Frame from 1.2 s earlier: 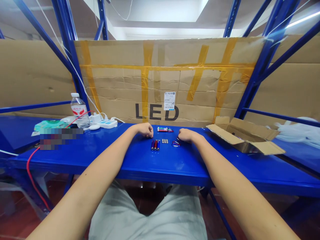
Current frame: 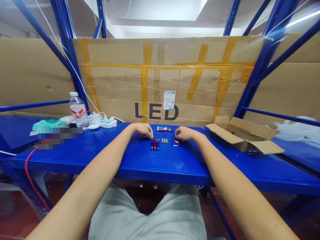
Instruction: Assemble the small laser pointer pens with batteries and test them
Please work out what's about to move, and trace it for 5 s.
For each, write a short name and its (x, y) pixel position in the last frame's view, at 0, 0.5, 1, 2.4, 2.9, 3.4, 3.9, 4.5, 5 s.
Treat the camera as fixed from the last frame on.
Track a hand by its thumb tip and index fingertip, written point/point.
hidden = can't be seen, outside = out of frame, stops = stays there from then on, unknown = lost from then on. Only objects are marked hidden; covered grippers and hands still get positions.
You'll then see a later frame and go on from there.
left hand: (152, 139)/(151, 139) (154, 139)/(153, 140) (156, 132)/(155, 133) (164, 131)/(166, 132) (164, 129)/(162, 133) (162, 130)/(164, 130) (163, 129)/(162, 130) (158, 133)/(161, 134) (163, 134)/(162, 133)
right hand: (180, 139)/(176, 139) (178, 137)/(176, 137) (177, 135)/(175, 136) (168, 133)/(167, 132) (169, 130)/(167, 130) (168, 127)/(168, 129) (169, 128)/(169, 128) (170, 132)/(168, 131) (171, 132)/(174, 135)

